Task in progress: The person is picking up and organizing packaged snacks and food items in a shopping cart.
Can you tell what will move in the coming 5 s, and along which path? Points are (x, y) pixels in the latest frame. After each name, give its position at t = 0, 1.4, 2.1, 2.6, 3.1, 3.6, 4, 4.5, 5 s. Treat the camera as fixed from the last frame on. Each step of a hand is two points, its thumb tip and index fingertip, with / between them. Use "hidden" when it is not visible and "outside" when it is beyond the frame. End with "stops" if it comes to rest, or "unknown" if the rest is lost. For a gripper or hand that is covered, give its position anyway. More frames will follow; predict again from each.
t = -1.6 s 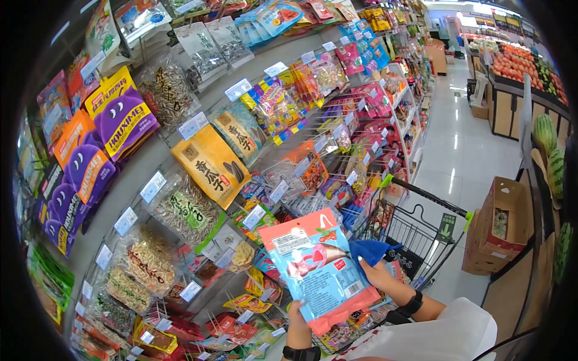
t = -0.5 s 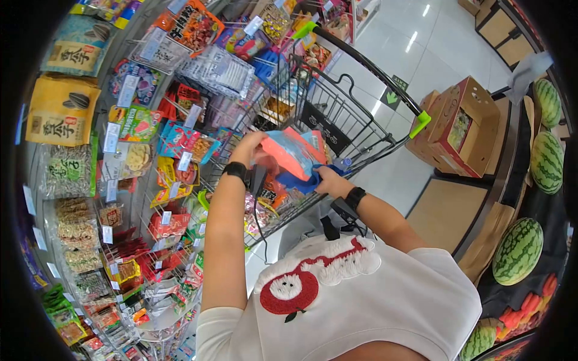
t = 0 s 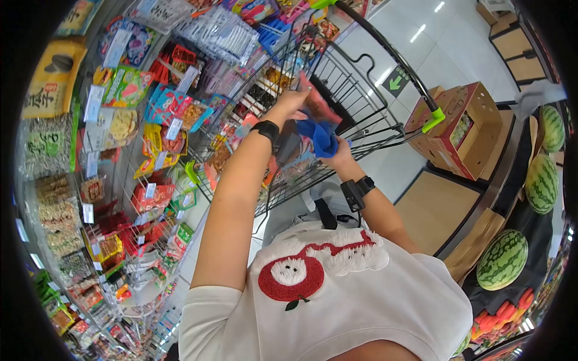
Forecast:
blue cleaning cloth: (319, 137) (262, 193) (158, 190) (129, 241) (129, 242) (148, 242) (175, 205) (172, 175) (122, 215)
pink and blue snack pouch: (316, 102) (334, 124) stops
clear yellow-trimmed candy bag: hidden (239, 185) (197, 196) (114, 222) (134, 210) (121, 216) (163, 221) (151, 192) (116, 195)
left hand: (308, 89)/(304, 99) (242, 201)/(240, 192) (204, 204)/(200, 189) (118, 230)/(125, 213) (142, 224)/(147, 205) (117, 230)/(122, 206) (141, 216)/(153, 194) (171, 215)/(130, 197) (133, 226)/(123, 182)
right hand: (331, 136)/(320, 130) (255, 186)/(257, 173) (177, 198)/(160, 188) (160, 253)/(136, 255) (153, 251)/(123, 249) (177, 258)/(156, 258) (174, 235)/(162, 188) (160, 192)/(158, 166) (139, 230)/(115, 214)

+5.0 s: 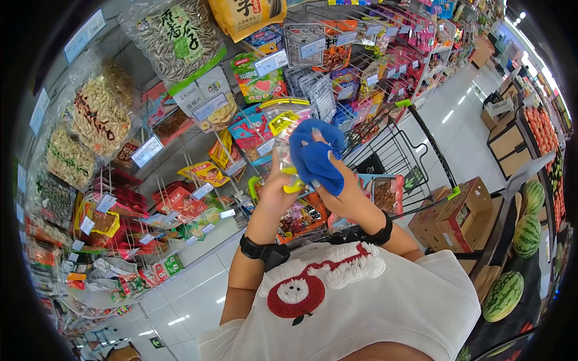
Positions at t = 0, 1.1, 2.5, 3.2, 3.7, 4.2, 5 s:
blue cleaning cloth: (317, 153) (292, 185) (357, 221) (355, 202) (326, 206) (328, 190) (419, 141)
pink and blue snack pouch: (281, 197) (281, 197) (281, 197) (281, 197) (294, 197) (302, 189) (352, 148)
clear yellow-trimmed candy bag: (289, 140) (277, 159) (347, 191) (354, 168) (355, 172) (355, 172) hidden
left hand: (291, 178)/(288, 138) (280, 203)/(280, 166) (344, 193)/(345, 195) (348, 181)/(347, 184) (288, 194)/(292, 201) (314, 199)/(314, 195) (324, 198)/(331, 179)
right hand: (316, 179)/(311, 147) (289, 203)/(286, 176) (354, 196)/(349, 201) (352, 184)/(349, 190) (319, 186)/(316, 197) (328, 170)/(325, 175) (411, 136)/(401, 121)

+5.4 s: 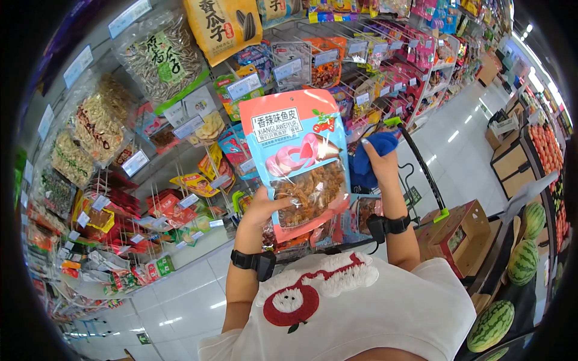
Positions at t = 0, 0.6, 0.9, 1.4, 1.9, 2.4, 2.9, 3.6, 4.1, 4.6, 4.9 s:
blue cleaning cloth: (372, 158) (360, 158) (357, 154) (358, 154) (364, 134) (312, 159) (319, 143) (346, 115) (307, 150) (339, 134) (321, 159)
pink and blue snack pouch: (296, 164) (316, 151) (319, 169) (316, 164) (299, 144) (295, 136) (312, 138) (313, 142) (280, 115) (310, 128) (287, 111)
left hand: (293, 200)/(290, 178) (307, 202)/(305, 173) (241, 185)/(260, 133) (162, 333)/(214, 314) (294, 176)/(287, 154) (294, 169)/(287, 151) (307, 172)/(302, 154) (307, 175)/(302, 157) (280, 159)/(276, 148) (303, 171)/(297, 152) (293, 158)/(286, 144)
right hand: (366, 144)/(369, 141) (339, 159)/(344, 137) (343, 166)/(338, 152) (345, 162)/(337, 150) (344, 136)/(348, 127) (298, 173)/(294, 149) (301, 161)/(297, 133) (324, 128)/(324, 113) (291, 163)/(287, 139) (317, 145)/(313, 124) (304, 169)/(304, 143)

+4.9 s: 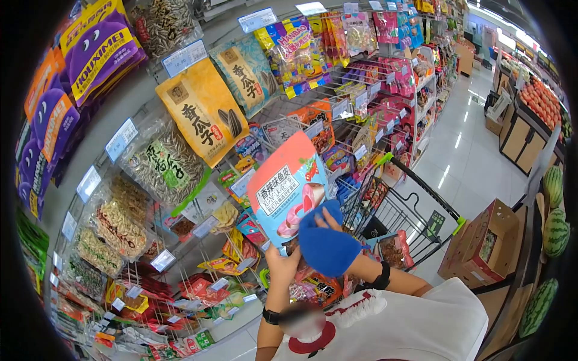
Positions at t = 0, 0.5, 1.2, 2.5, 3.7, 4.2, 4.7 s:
blue cleaning cloth: (327, 240) (374, 203) (362, 219) (359, 229) (333, 246) (353, 229) (358, 241)
pink and blue snack pouch: (289, 199) (318, 215) (303, 213) (307, 197) (288, 219) (280, 213) (335, 197)
left hand: (303, 244)/(294, 232) (313, 262)/(304, 243) (301, 249)/(284, 237) (333, 250)/(285, 225) (283, 246)/(307, 226) (320, 264)/(314, 224) (343, 256)/(326, 211)
right hand: (314, 252)/(308, 230) (369, 192)/(355, 190) (343, 222)/(342, 203) (333, 228)/(337, 216) (333, 276)/(323, 257) (345, 250)/(341, 238) (346, 254)/(341, 236)

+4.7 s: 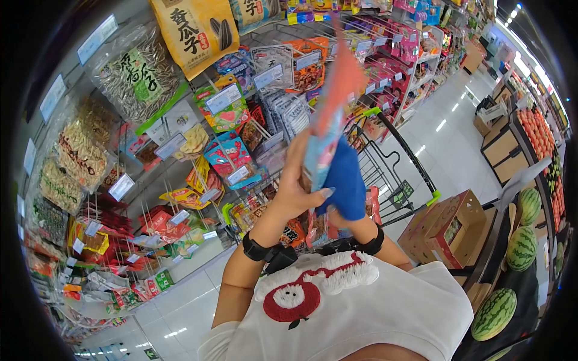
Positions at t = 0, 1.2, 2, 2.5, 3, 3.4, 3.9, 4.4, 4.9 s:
blue cleaning cloth: (345, 179) (359, 142) (375, 136) (368, 153) (375, 200) (358, 216) (348, 216) (323, 208) (283, 237)
pink and blue snack pouch: (330, 122) (331, 171) (333, 165) (323, 150) (338, 184) (329, 209) (320, 210) (321, 226) (321, 226)
left hand: (329, 192)/(315, 137) (316, 209)/(327, 181) (307, 209)/(318, 172) (298, 197)/(307, 161) (327, 182)/(334, 185) (320, 211)/(318, 207) (311, 214)/(305, 210) (290, 219)/(282, 210) (261, 241)/(248, 218)
right hand: (329, 192)/(327, 170) (342, 154)/(338, 151) (355, 148)/(354, 138) (359, 155)/(357, 151) (370, 184)/(369, 195) (350, 209)/(354, 216) (340, 215)/(345, 214) (316, 213)/(319, 209) (280, 230)/(280, 233)

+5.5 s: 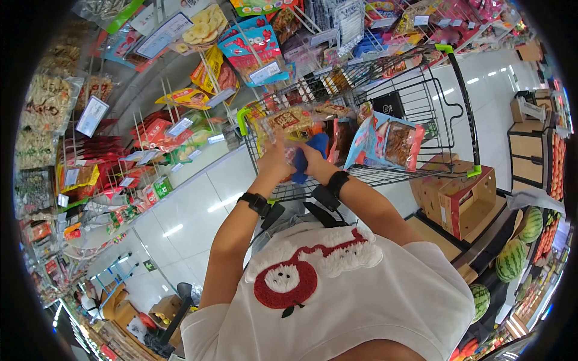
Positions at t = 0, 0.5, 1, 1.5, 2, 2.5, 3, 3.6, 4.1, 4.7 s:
blue cleaning cloth: (309, 155) (367, 124) (452, 131) (454, 161) (442, 138) (412, 145) (393, 140) (396, 136) (408, 140) (448, 129)
clear yellow-trimmed candy bag: (289, 152) (327, 118) (346, 79) (358, 100) (349, 58) (398, 90) (387, 91) (390, 89) (401, 88) (376, 55)
left hand: (293, 171)/(279, 128) (332, 153)/(310, 105) (366, 147)/(360, 111) (386, 165)/(395, 117) (400, 139)/(393, 100) unknown
right hand: (297, 145)/(296, 148) (352, 119)/(353, 117) (398, 135)/(402, 120) (408, 163)/(434, 121) (433, 139)/(421, 111) (448, 122)/(421, 98) (438, 117)/(406, 94) (439, 114)/(407, 89) (456, 121)/(427, 89) (455, 111)/(442, 95)

